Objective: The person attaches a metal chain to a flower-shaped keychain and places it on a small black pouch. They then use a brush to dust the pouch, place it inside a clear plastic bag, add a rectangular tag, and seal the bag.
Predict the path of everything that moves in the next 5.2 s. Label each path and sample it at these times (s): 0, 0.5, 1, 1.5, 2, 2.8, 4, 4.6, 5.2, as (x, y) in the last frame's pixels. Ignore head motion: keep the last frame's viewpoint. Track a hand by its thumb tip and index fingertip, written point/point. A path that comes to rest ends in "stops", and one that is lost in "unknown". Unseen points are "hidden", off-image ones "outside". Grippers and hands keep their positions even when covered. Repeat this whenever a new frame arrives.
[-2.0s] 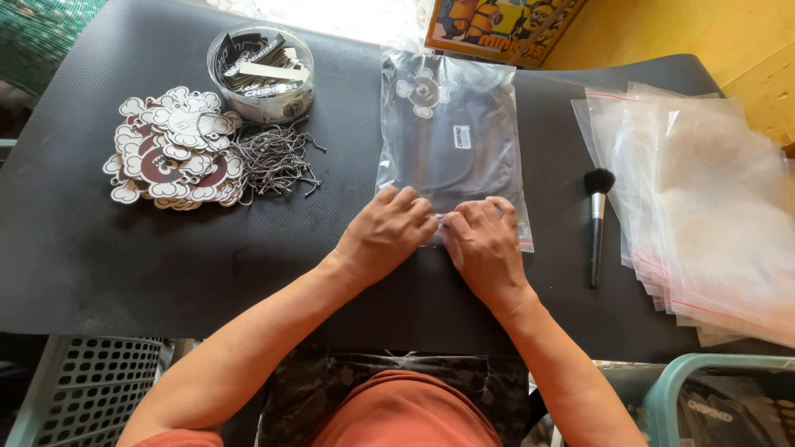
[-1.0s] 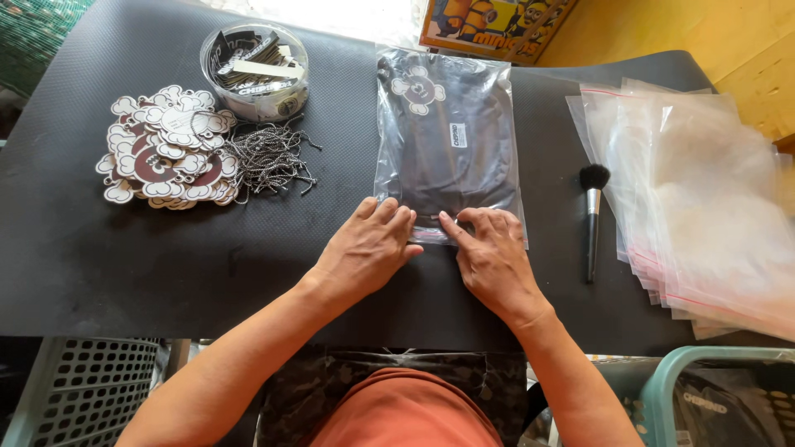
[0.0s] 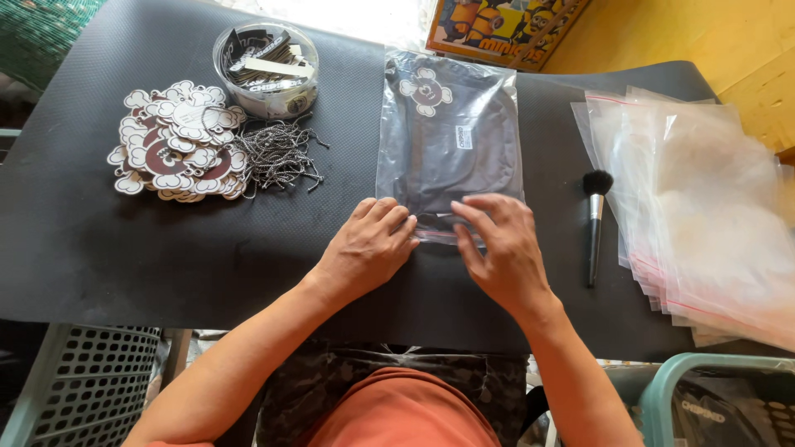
rectangular black logo tag: (278, 68) (278, 68) (279, 68) (352, 47) (461, 272) (438, 222) (456, 170) stops
left hand: (419, 237)/(415, 220) (414, 243)/(409, 224) (409, 245)/(408, 222) (416, 245)/(412, 215) (428, 207)/(427, 205) (437, 195)/(435, 198) (433, 214)/(436, 210) (403, 221)/(415, 218) (407, 233)/(415, 218)
right hand: (458, 227)/(452, 204) (309, 95)/(308, 92) (278, 73)/(273, 76) (359, 68)/(352, 57) (474, 280)/(457, 266) (440, 233)/(441, 204) (431, 221)/(455, 181) (516, 246)/(521, 222) (529, 251)/(520, 241)

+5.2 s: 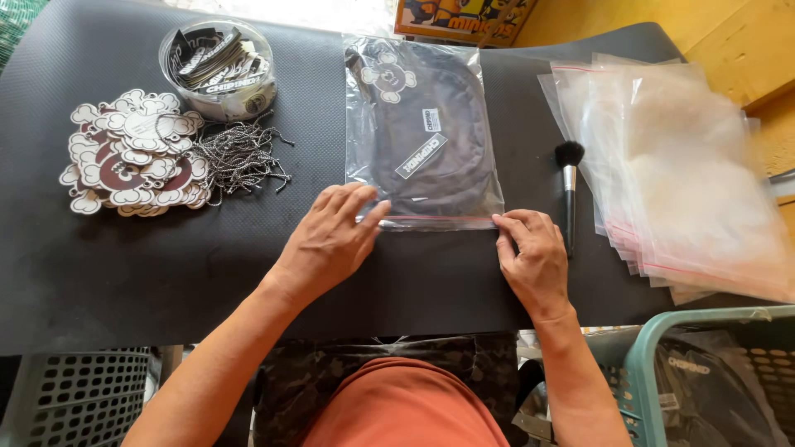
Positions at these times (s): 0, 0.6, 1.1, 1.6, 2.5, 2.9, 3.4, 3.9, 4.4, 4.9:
left hand: (378, 224)/(384, 208) (399, 220)/(404, 218) (399, 220)/(405, 218) (403, 220)/(404, 223) (443, 228)/(436, 234) (440, 228)/(436, 236) stops
right hand: (505, 229)/(495, 221) (519, 220)/(517, 206) (503, 213)/(508, 195) (506, 216)/(506, 197) (509, 220)/(508, 208) (499, 235)/(487, 222) (500, 238)/(487, 225) (506, 236)/(498, 221) (506, 239)/(497, 225) (506, 244)/(496, 219)

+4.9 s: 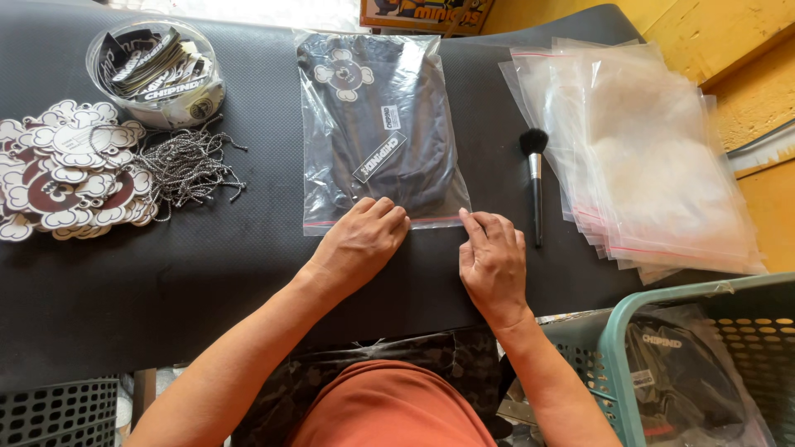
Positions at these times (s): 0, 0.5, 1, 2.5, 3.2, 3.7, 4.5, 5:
right hand: (473, 238)/(461, 214) (466, 238)/(458, 216) (466, 244)/(450, 216) (485, 218)/(489, 214) (465, 213)/(466, 223) (468, 213)/(466, 223) (461, 230)/(450, 214) (455, 243)/(436, 220)

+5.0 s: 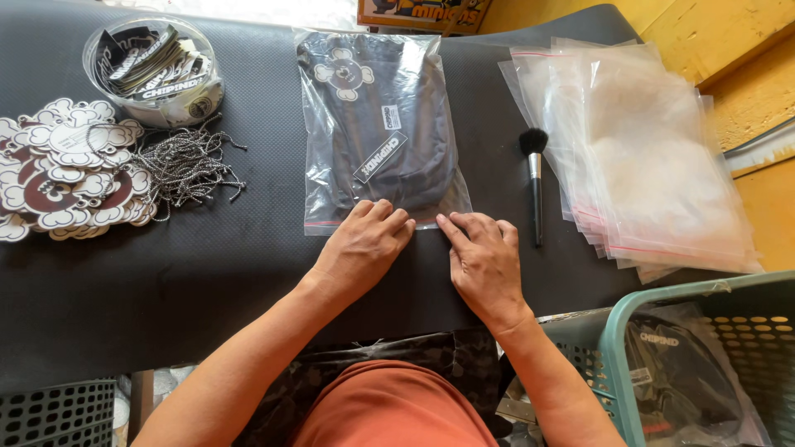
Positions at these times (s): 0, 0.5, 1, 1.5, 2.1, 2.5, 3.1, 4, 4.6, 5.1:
right hand: (457, 243)/(437, 219) (480, 225)/(470, 200) (473, 227)/(467, 213) (475, 237)/(459, 219) (478, 241)/(460, 214) (472, 241)/(455, 221) (469, 244)/(452, 219) stops

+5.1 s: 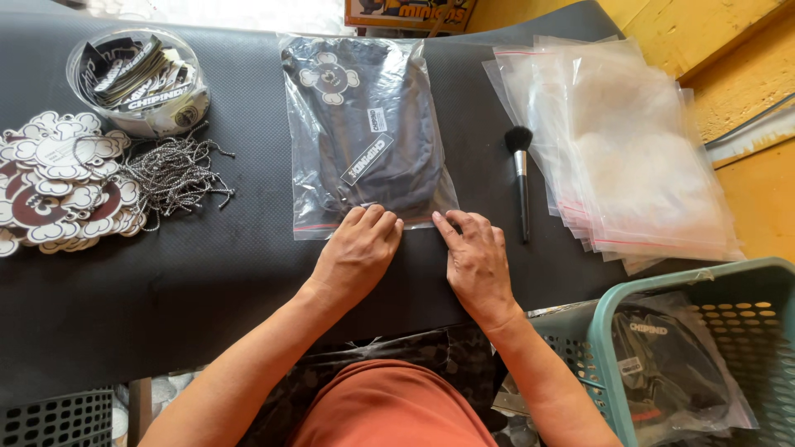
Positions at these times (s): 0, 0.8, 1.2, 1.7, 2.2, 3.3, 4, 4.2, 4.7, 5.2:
left hand: (399, 226)/(393, 231) (396, 229)/(394, 230) (398, 228)/(396, 233) (401, 229)/(404, 225) (406, 231)/(406, 229) (403, 236)/(411, 227) (401, 236)/(408, 230) stops
right hand: (457, 244)/(435, 216) (455, 242)/(435, 218) (455, 244)/(436, 219) (454, 244)/(433, 218) (453, 242)/(434, 219) (476, 216)/(478, 209) (459, 213)/(463, 202) (457, 217)/(462, 200) (451, 211)/(454, 187) (450, 213)/(449, 189)

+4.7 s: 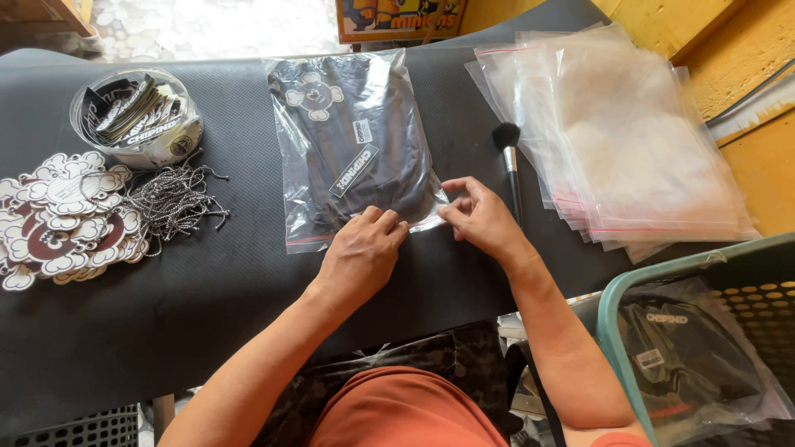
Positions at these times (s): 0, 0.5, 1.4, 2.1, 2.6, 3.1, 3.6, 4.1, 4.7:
left hand: (393, 241)/(400, 231) (398, 228)/(396, 231) (409, 225)/(406, 226) (426, 226)/(424, 229) (437, 220)/(437, 222) (431, 203)/(422, 200) (428, 199)/(425, 188) stops
right hand: (442, 212)/(444, 188) (442, 214)/(440, 191) (455, 208)/(455, 195) (451, 210)/(453, 193) (452, 207)/(455, 192) (448, 202)/(444, 185) (436, 185)/(437, 184) stops

